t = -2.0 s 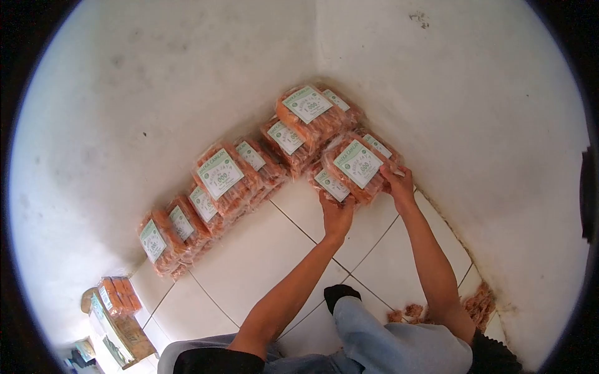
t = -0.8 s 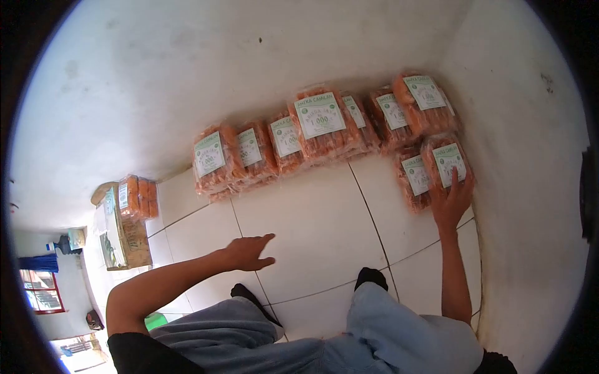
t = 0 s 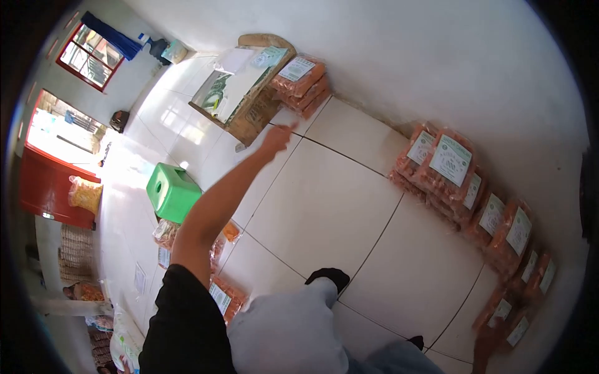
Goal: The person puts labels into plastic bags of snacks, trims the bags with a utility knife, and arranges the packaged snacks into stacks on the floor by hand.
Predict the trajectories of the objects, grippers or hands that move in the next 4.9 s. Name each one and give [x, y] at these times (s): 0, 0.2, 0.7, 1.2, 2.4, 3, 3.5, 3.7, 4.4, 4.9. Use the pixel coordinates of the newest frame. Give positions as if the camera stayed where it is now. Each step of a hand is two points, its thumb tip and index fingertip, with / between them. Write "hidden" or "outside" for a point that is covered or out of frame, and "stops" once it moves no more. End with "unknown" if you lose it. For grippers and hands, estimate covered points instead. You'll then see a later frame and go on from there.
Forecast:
snack bag with green-bordered label: [299, 74] [299, 74] [301, 76] [303, 79] [362, 212] [447, 311] [464, 319] [478, 330] [513, 329] [518, 327]
labelled bag of orange snacks: [303, 95] [303, 95] [307, 98] [301, 99] hidden [460, 274] [472, 282] [481, 294] [504, 314] [501, 319]
snack bag with green-bordered label: [311, 107] [311, 107] [313, 108] [304, 109] hidden [461, 278] [469, 289] [467, 296] [464, 300] [489, 315]
left hand: [297, 124]/[291, 134] [276, 78]/[277, 94] [283, 102]/[283, 101] [291, 108]/[289, 99] [345, 188]/[360, 197] [456, 286]/[432, 290] [469, 304]/[445, 282] [471, 303]/[445, 281] [451, 309]/[443, 279] [474, 336]/[498, 309]
right hand: [486, 324]/[498, 316] [432, 330]/[439, 315] [348, 198]/[352, 194] [306, 74]/[330, 84] [371, 221]/[385, 213] [460, 324]/[459, 309] [476, 337]/[484, 316] [484, 344]/[493, 321] [517, 340]/[521, 332] [522, 336]/[529, 335]

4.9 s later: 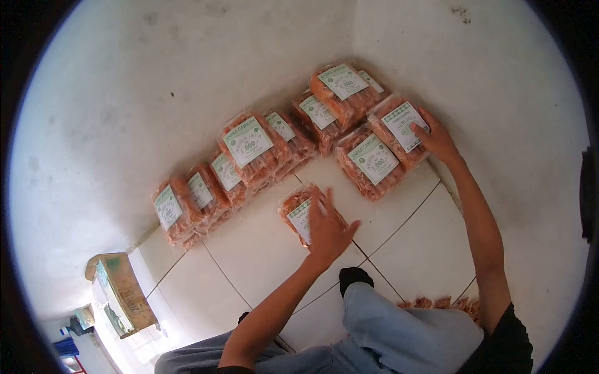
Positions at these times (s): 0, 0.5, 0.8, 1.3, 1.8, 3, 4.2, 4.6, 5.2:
snack bag with green-bordered label: [305, 215] [305, 215] [309, 212] [315, 197] [302, 204] hidden hidden hidden hidden
left hand: [354, 220]/[325, 187] [382, 199]/[366, 166] [335, 228]/[308, 207] [326, 227]/[311, 199] [221, 345]/[215, 331] outside outside outside outside
right hand: [413, 126]/[422, 108] [412, 133]/[422, 114] [393, 128]/[402, 106] [328, 231]/[322, 214] [312, 223]/[309, 206] outside outside outside outside

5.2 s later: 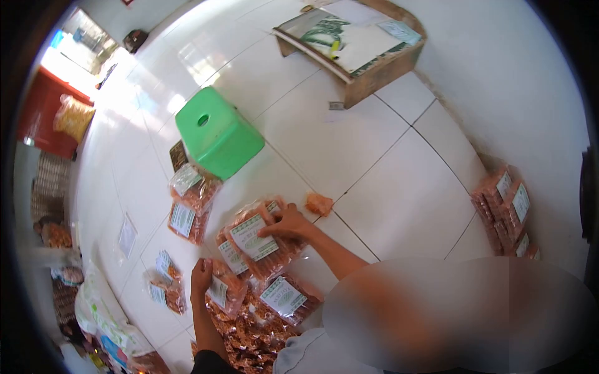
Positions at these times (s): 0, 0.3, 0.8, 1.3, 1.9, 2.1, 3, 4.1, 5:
snack bag with green-bordered label: [256, 239] [266, 237] [388, 234] [461, 245] [482, 290] [495, 293] [492, 295] [492, 295] hidden
snack bag with green-bordered label: [274, 209] [277, 209] hidden hidden [447, 246] [447, 246] [447, 246] [456, 268] [496, 293]
snack bag with green-bordered label: [223, 290] [217, 291] [239, 263] [456, 247] [465, 271] [465, 282] [461, 301] [506, 311] [506, 315]
left hand: [210, 260]/[208, 262] [198, 262]/[198, 265] [210, 209]/[212, 216] [481, 222]/[460, 202] [485, 262]/[470, 238] [482, 260]/[471, 237] [479, 279]/[470, 252] [466, 274]/[453, 253] [494, 302]/[484, 279]
right hand: [261, 237]/[278, 216] [269, 236]/[276, 216] [397, 234]/[398, 225] [471, 247]/[470, 246] [492, 293]/[496, 292] [483, 293]/[499, 282] [477, 290]/[462, 289] [495, 312]/[508, 306] [501, 321]/[509, 324]

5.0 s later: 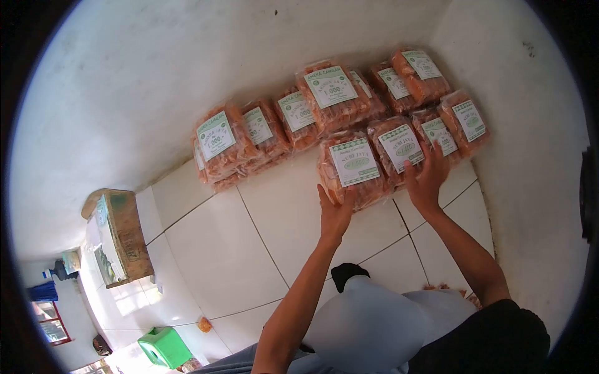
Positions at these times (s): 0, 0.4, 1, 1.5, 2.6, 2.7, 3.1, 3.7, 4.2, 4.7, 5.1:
labelled bag of dark red snacks: hidden hidden hidden hidden outside outside [258, 365] outside outside [224, 359] [237, 314]
snack bag with green-bordered label: hidden hidden hidden hidden outside outside outside outside outside [202, 345] [215, 295]
pair of labelled snack bags: hidden hidden hidden hidden [200, 373] [200, 373] [199, 372] outside outside outside [225, 361]
left hand: [352, 188]/[320, 189] [358, 192]/[327, 189] [329, 221]/[293, 195] [229, 336]/[209, 318] outside outside outside outside outside outside [223, 372]/[222, 367]
right hand: [405, 164]/[422, 144] [444, 156]/[457, 156] [473, 141]/[485, 147] [464, 147]/[474, 140] outside/[237, 356] outside/[245, 359] [259, 368]/[255, 353] outside/[215, 361] outside/[237, 372] [225, 361]/[216, 345] [235, 316]/[228, 292]

